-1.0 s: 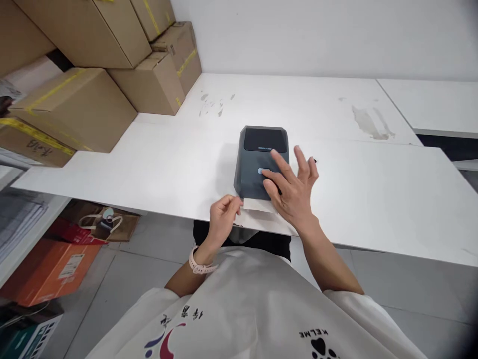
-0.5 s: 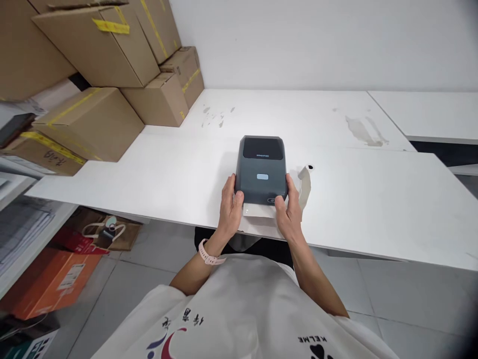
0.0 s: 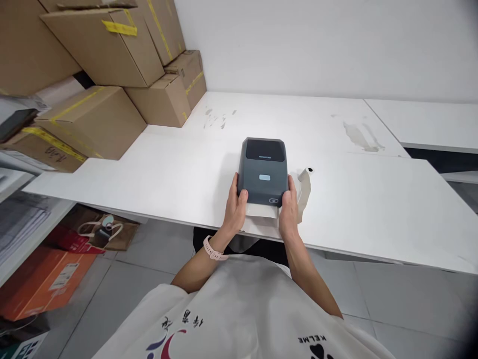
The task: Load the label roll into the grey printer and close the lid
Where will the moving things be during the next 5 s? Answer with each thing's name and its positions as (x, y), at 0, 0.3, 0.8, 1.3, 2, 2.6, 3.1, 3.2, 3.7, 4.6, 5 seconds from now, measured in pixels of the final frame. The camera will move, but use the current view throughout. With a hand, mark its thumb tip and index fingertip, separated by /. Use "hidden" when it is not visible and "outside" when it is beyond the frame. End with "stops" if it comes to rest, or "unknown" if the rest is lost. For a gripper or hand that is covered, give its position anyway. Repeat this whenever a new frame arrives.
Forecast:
grey label printer: (264, 172) (263, 172) (264, 151) (263, 147) (262, 148) (263, 147) (263, 147) (263, 147) (262, 148) (263, 146) (266, 160)
large white label roll: hidden hidden (261, 166) (258, 163) (305, 149) (301, 150) stops
small white label roll: (306, 174) (306, 174) (306, 174) (306, 174) (306, 174) (305, 163) (257, 168) stops
left hand: (242, 188)/(235, 171) (242, 189)/(236, 171) (244, 167)/(241, 155) (242, 171)/(243, 161) (243, 172)/(244, 162) (244, 172)/(243, 161) (245, 171)/(244, 161) (246, 171)/(244, 161) (252, 169)/(248, 160) (261, 199)/(234, 172) unknown
right hand: (289, 190)/(291, 174) (291, 192)/(291, 175) (289, 114)/(314, 83) (254, 175)/(250, 154) (295, 153)/(305, 135) (303, 170)/(296, 163) (256, 167)/(251, 158) (257, 171)/(251, 164) (258, 196)/(253, 188) (311, 92)/(297, 84) (308, 136)/(272, 144)

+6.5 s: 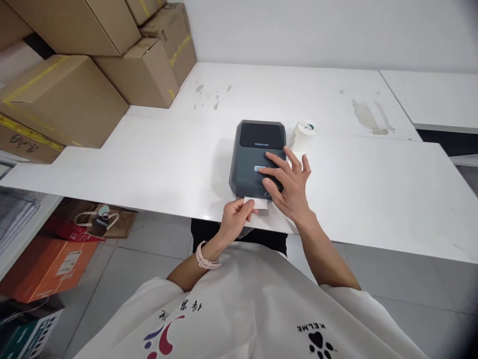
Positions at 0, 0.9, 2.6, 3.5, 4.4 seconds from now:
grey label printer: (260, 160) (260, 130) stops
large white label roll: (303, 135) hidden (280, 121) (256, 152) (257, 154)
left hand: (255, 200)/(253, 218) (240, 162)/(241, 138) (240, 160)/(236, 137) (240, 161)/(237, 137) (247, 186)/(255, 181)
right hand: (264, 178)/(257, 173) (279, 83)/(265, 82) (274, 139)/(271, 117) (253, 175)/(246, 169) (257, 188)/(252, 183)

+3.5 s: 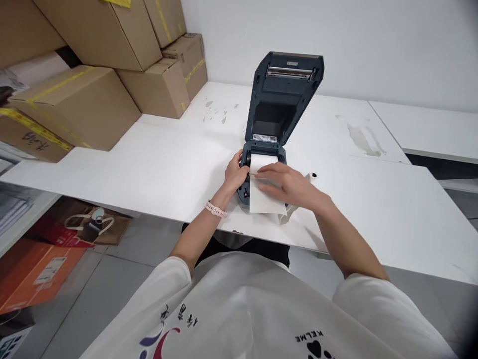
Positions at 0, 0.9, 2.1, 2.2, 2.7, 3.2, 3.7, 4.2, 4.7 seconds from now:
grey label printer: (267, 145) (269, 143) (271, 169) (270, 169) (270, 170) (267, 169) (267, 169) (268, 171) (268, 146)
left hand: (246, 171)/(244, 148) (255, 195)/(262, 191) (242, 173)/(237, 161) (251, 173)/(245, 162) (250, 188)/(241, 176) (259, 205)/(256, 222) (240, 198)/(246, 221) (240, 190)/(241, 174) (247, 171)/(245, 149)
right hand: (261, 185)/(253, 179) (265, 198)/(259, 192) (282, 184)/(282, 179) (280, 186)/(281, 179) (281, 188)/(274, 184) (279, 190)/(268, 183) (262, 201)/(269, 182) (268, 204)/(298, 173) (299, 103)/(327, 68)

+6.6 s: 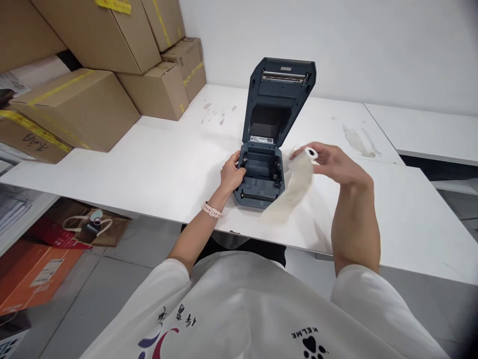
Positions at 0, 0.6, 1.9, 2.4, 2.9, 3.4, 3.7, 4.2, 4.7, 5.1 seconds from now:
grey label printer: (264, 146) (263, 145) (263, 145) (264, 171) (265, 171) (264, 171) (264, 171) (263, 150) (263, 145) (264, 145)
small white label roll: (307, 156) (256, 168) (258, 170) (258, 170) (258, 170) (258, 170) (258, 170) (258, 170) (256, 170) (313, 175)
left hand: (243, 173)/(241, 151) (247, 171)/(242, 150) (252, 167)/(239, 153) (255, 176)/(237, 158) (246, 191)/(235, 181) (261, 209)/(254, 226) (254, 208)/(253, 226) (245, 171)/(238, 153) (241, 173)/(243, 148) (242, 172)/(243, 148)
right hand: (299, 169)/(294, 159) (259, 172)/(252, 165) (328, 51)/(307, 53) (284, 196)/(270, 186) (276, 195)/(269, 183) (271, 193)/(264, 180) (263, 200)/(265, 182) (303, 109)/(319, 68) (259, 170)/(251, 168) (306, 181)/(304, 170)

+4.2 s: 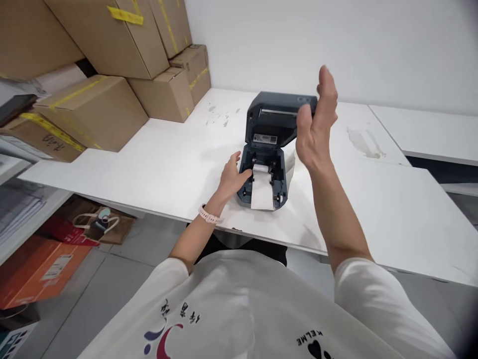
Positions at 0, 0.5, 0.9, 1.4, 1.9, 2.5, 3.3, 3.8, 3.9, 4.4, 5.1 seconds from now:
grey label printer: (265, 150) (265, 145) (266, 145) (266, 145) (266, 143) (265, 143) (265, 145) (264, 144) (265, 145) (266, 145) (266, 169)
large white label roll: (303, 156) (303, 156) (303, 156) (303, 156) (283, 159) (260, 164) stops
small white label roll: (261, 170) (259, 169) (314, 173) (308, 176) stops
left hand: (248, 170)/(241, 153) (244, 172)/(246, 148) (245, 171)/(246, 148) (244, 171)/(246, 148) (245, 170)/(245, 148) (243, 170)/(245, 150) (247, 167)/(246, 151) (254, 181)/(247, 164) (255, 183)/(246, 165) (254, 182)/(241, 163) (251, 178)/(237, 162)
right hand: (302, 109)/(318, 70) (261, 170)/(253, 168) (307, 179)/(305, 168) (307, 166)/(315, 151) unknown

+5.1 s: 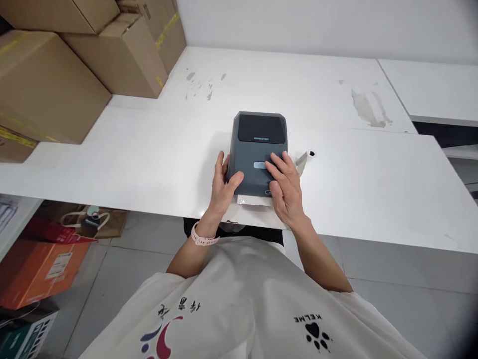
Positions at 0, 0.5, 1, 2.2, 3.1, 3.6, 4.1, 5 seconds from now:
grey label printer: (259, 155) (258, 158) (258, 158) (257, 160) (258, 123) (257, 116) (258, 121) (259, 123)
large white label roll: (254, 150) (254, 150) (254, 150) (254, 150) (254, 150) (268, 144) (306, 123) (304, 127)
small white label roll: (308, 156) (308, 156) (308, 156) (308, 156) (308, 156) (308, 156) (308, 156) (253, 142)
left hand: (242, 169)/(224, 148) (239, 196)/(242, 208) (251, 200)/(253, 213) (227, 191)/(223, 169) (235, 156)/(233, 144) stops
right hand: (273, 183)/(264, 159) (274, 181)/(260, 163) (266, 176)/(259, 168) (281, 193)/(288, 167) (265, 99)/(272, 70) (267, 158)/(258, 105) (296, 129)/(311, 98) (254, 147)/(242, 130)

